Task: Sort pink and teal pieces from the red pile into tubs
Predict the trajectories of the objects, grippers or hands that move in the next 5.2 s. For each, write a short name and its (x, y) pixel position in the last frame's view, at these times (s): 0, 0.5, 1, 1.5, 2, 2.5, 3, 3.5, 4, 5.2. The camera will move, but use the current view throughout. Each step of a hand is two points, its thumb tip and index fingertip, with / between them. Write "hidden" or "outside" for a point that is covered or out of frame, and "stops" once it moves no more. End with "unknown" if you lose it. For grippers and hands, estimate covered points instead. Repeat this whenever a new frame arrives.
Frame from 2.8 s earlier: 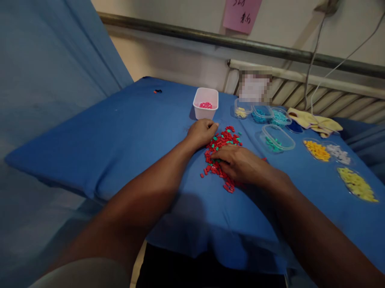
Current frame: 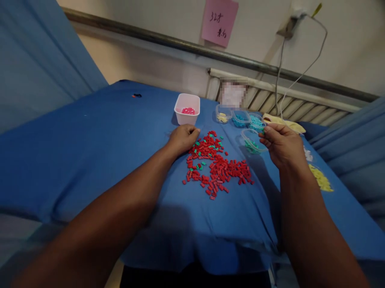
small teal pieces: (200, 166) (200, 166) (198, 169) (198, 169) (197, 161) (254, 134) hidden hidden hidden hidden
left hand: (199, 131)/(194, 140) (199, 132)/(194, 141) (200, 132)/(193, 141) (200, 132)/(193, 142) (200, 132)/(194, 141) (200, 132)/(193, 141) (200, 132)/(193, 142) (200, 132)/(193, 142) (200, 133)/(195, 142) (188, 159)/(192, 161)
right hand: (261, 128)/(266, 128) (226, 150)/(222, 149) (206, 171)/(197, 166) (201, 170)/(194, 172) (204, 164)/(196, 164) (255, 138)/(252, 133) (201, 169)/(187, 172) (205, 164)/(194, 165) (246, 141)/(243, 137) (207, 156)/(203, 157)

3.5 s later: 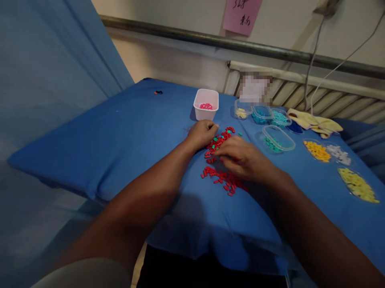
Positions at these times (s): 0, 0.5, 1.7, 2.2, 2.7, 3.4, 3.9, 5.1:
small teal pieces: hidden hidden (216, 143) (216, 144) (215, 148) (233, 140) (239, 137) hidden
left hand: (219, 126)/(211, 135) (218, 127)/(213, 135) (207, 152)/(210, 154) (208, 153)/(212, 154) (209, 153)/(211, 154) (231, 144)/(231, 139) (237, 139)/(236, 134) (216, 150)/(220, 154)
right hand: (224, 158)/(213, 158) (269, 137)/(265, 132) (225, 150)/(221, 151) (225, 158)/(221, 158) (221, 157)/(217, 157) (233, 141)/(233, 137) (234, 138)/(233, 134) (239, 156)/(227, 157)

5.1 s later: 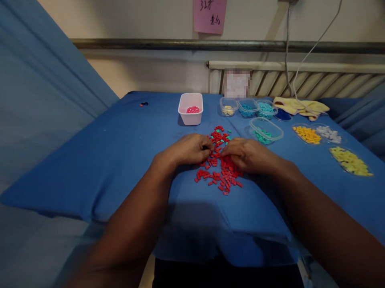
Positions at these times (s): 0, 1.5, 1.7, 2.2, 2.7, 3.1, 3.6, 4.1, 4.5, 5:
small teal pieces: hidden (208, 138) (210, 137) (221, 134) (226, 133) (267, 117) hidden hidden hidden hidden
small teal pieces: hidden hidden hidden hidden hidden hidden (219, 143) (216, 143) (215, 144) (220, 133)
left hand: (207, 152)/(212, 156) (203, 145)/(205, 144) (208, 140)/(208, 137) (223, 136)/(218, 134) (227, 137)/(224, 134) (211, 138)/(213, 138) (210, 147)/(214, 148) (209, 149)/(215, 148) (209, 151)/(212, 151) (219, 135)/(218, 133)
right hand: (231, 155)/(219, 158) (231, 145)/(227, 147) (232, 145)/(226, 146) (229, 138)/(225, 136) (228, 136)/(223, 134) (266, 121)/(263, 117) (229, 139)/(222, 139) (224, 144)/(219, 144) (223, 144)/(221, 147) (221, 136)/(219, 136)

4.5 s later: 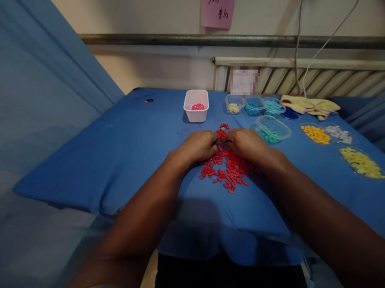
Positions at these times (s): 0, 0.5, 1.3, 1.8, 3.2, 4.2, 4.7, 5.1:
small teal pieces: (220, 141) (225, 130) (224, 134) (229, 132) hidden hidden hidden hidden
left hand: (213, 148)/(217, 148) (224, 132)/(223, 130) (220, 128)/(220, 125) (226, 133)/(232, 130) (222, 125)/(216, 138) (196, 106)/(203, 122) (199, 108)/(204, 123) (199, 109)/(205, 124)
right hand: (228, 142)/(226, 144) (227, 133)/(225, 133) (220, 135)/(223, 135) (228, 134)/(230, 128) (238, 133)/(230, 131) (235, 138)/(229, 136) (231, 139)/(226, 138) (239, 126)/(234, 124)

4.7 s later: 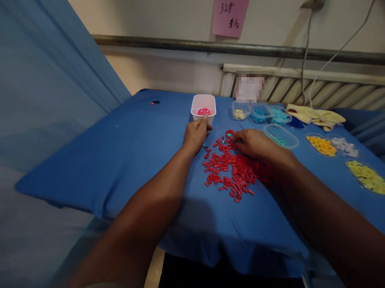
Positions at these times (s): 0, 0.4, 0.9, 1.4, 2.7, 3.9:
small teal pieces: hidden (241, 135) (244, 132) (268, 126) hidden hidden
left hand: (207, 113)/(211, 128) (207, 114)/(211, 129) (208, 116)/(212, 129) (207, 146)/(205, 148) (209, 143)/(214, 142) (217, 132)/(217, 129)
right hand: (237, 145)/(231, 144) (246, 133)/(240, 130) (249, 132)/(244, 130) (269, 129)/(263, 127) (232, 141)/(228, 139) (222, 140)/(220, 133)

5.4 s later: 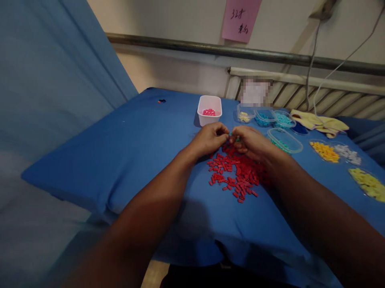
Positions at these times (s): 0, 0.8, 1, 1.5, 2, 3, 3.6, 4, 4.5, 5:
pile of red pieces: (238, 170) (238, 170) (238, 170) (238, 170) (237, 159) (235, 161) (245, 167) (238, 163) (245, 167) (233, 167)
small teal pieces: (237, 139) (300, 122) hidden hidden hidden hidden hidden hidden hidden hidden
left hand: (224, 137)/(228, 137) (219, 122)/(221, 128) (216, 121)/(218, 126) (227, 135)/(221, 131) (273, 181)/(260, 159) (267, 163)/(249, 150) (239, 199)/(223, 165) (225, 152)/(212, 139) (257, 165)/(245, 147) (228, 138)/(223, 129)
right hand: (230, 136)/(232, 137) (293, 101)/(294, 115) (296, 107)/(284, 122) (293, 176)/(277, 169) (288, 175)/(275, 173) (286, 176)/(274, 172) (287, 176)/(277, 178) unknown

